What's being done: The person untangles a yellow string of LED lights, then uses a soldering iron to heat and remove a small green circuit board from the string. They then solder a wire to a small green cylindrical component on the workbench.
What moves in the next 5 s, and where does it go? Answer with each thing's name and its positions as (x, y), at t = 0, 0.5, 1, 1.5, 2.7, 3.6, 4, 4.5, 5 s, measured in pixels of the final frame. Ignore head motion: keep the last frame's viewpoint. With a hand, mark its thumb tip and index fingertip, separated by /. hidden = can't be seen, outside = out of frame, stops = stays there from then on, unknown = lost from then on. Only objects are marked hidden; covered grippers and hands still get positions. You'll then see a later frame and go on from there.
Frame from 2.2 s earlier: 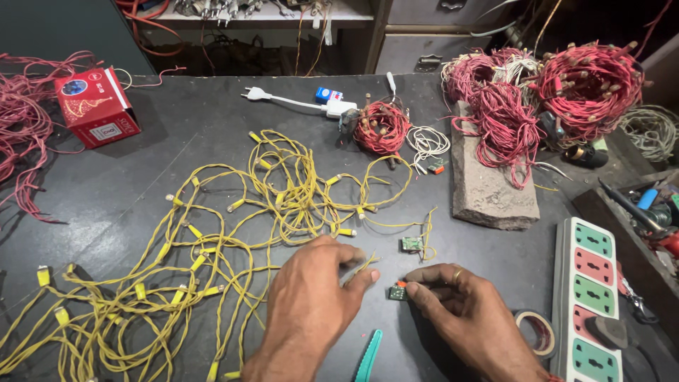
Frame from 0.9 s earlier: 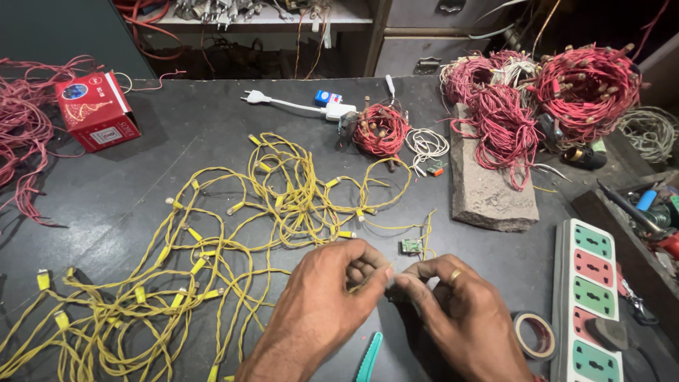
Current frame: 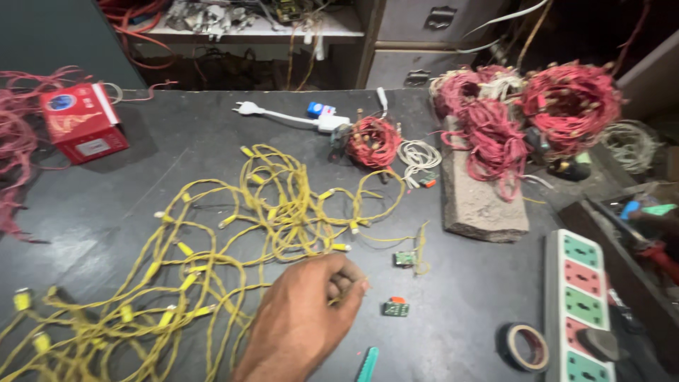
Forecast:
small green solder spool: hidden hidden (438, 239) (378, 265) (370, 265) stops
red-handled soldering iron: (643, 246) (643, 246) (643, 246) (643, 246) (643, 246) (643, 246) (643, 246) (643, 246) (637, 219)
left hand: (364, 287)/(356, 280) (359, 286)/(350, 281) (357, 277)/(347, 272) (367, 268)/(358, 262) (377, 285)/(374, 273) (371, 285)/(361, 285) (363, 291)/(359, 280) stops
right hand: (606, 242)/(610, 238) (590, 259)/(598, 250) (445, 263)/(452, 236) (389, 293)/(382, 270) (402, 283)/(391, 275) (451, 247)/(444, 245) outside/(670, 299) outside/(678, 263) outside/(653, 261)

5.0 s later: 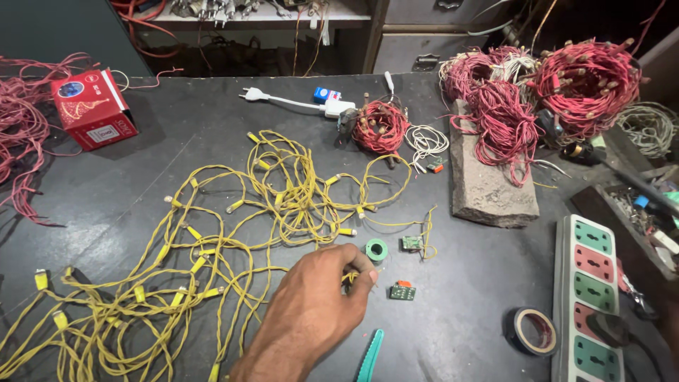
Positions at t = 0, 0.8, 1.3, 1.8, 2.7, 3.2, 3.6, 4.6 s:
red-handled soldering iron: (654, 195) (511, 294) (496, 302) (488, 300) (518, 295) (518, 291) (493, 301) (477, 299)
right hand: outside/(669, 247) (557, 301)/(545, 303) (532, 308)/(521, 311) (528, 309)/(516, 314) (550, 303)/(525, 312) (539, 290)/(511, 303) (530, 307)/(530, 312) (515, 307)/(508, 310)

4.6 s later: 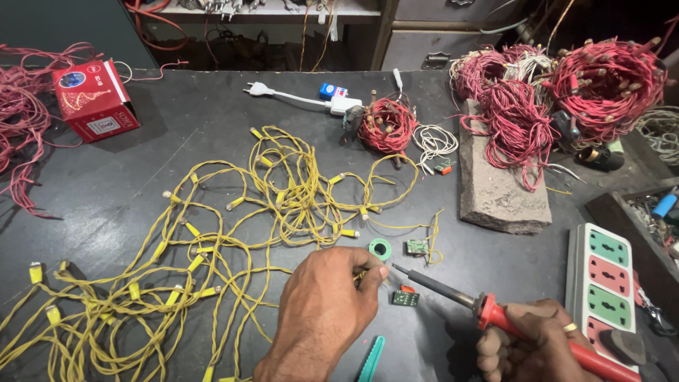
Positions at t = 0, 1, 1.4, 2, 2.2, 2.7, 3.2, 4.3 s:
red-handled soldering iron: (487, 311) (487, 311) (487, 311) (488, 311) (488, 311) (484, 312) (486, 311) (511, 312)
right hand: (523, 315)/(514, 318) (520, 316)/(515, 320) (524, 318)/(520, 323) (522, 314)/(519, 321) (523, 315)/(518, 324) (519, 317)/(516, 323) (519, 316)/(521, 323) (550, 315)/(546, 319)

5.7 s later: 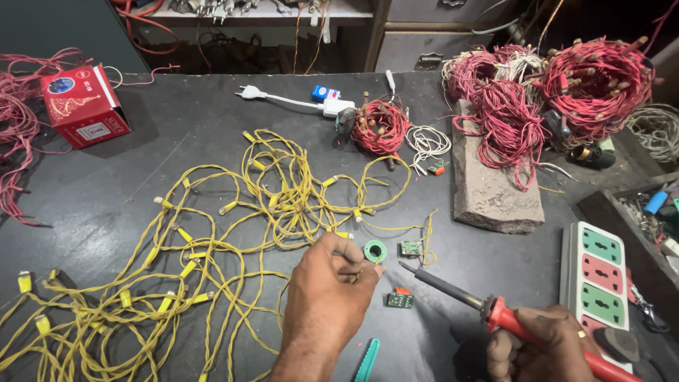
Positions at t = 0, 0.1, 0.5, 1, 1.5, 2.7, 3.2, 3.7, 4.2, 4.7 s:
red-handled soldering iron: (493, 313) (493, 313) (494, 310) (499, 310) (492, 310) (473, 310) stops
left hand: (380, 264)/(354, 259) (381, 265)/(356, 259) (387, 264)/(363, 259) (399, 273)/(383, 262) (371, 261)/(356, 256) stops
right hand: (530, 315)/(531, 323) (530, 314)/(528, 321) (529, 313)/(528, 321) (539, 315)/(536, 320) (527, 312)/(528, 317) (505, 315)/(505, 318) (504, 314)/(501, 316) (503, 315)/(498, 318) (501, 318)/(498, 320) (501, 320)/(495, 322)

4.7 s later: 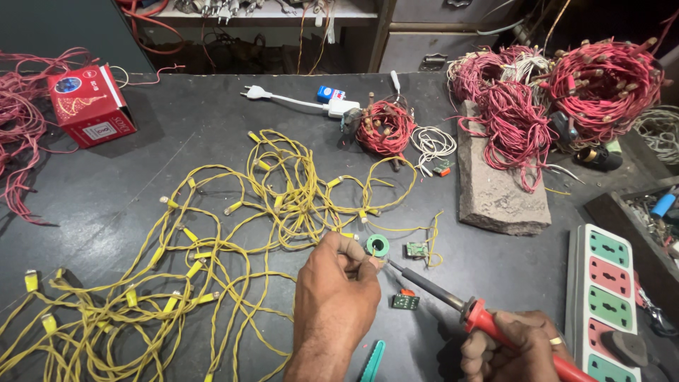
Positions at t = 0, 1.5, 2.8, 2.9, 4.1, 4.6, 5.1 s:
right hand: (506, 322)/(500, 324) (518, 331)/(502, 327) (513, 328)/(491, 330) (510, 322)/(481, 326) (514, 325)/(482, 328) (517, 325)/(489, 323) (516, 326)/(497, 325)

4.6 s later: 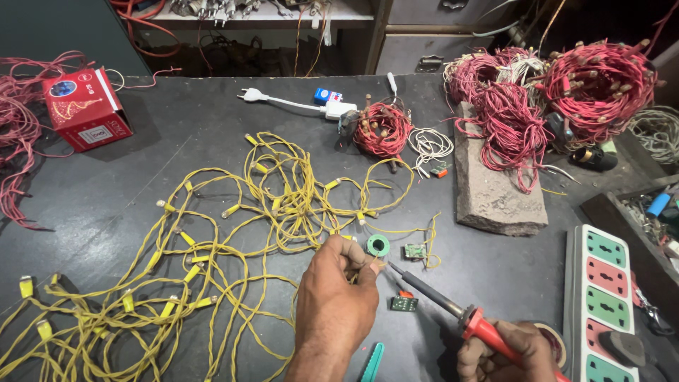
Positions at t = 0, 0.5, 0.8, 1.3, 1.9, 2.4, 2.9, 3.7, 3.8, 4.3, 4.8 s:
right hand: (515, 325)/(488, 323) (514, 326)/(496, 325) (514, 327)/(502, 327) (493, 334)/(515, 327) (504, 332)/(511, 330) (518, 336)/(503, 335) (510, 328)/(500, 327) (509, 331)/(499, 330) (507, 330)/(495, 331) (509, 328)/(500, 326) (513, 328)/(499, 323)

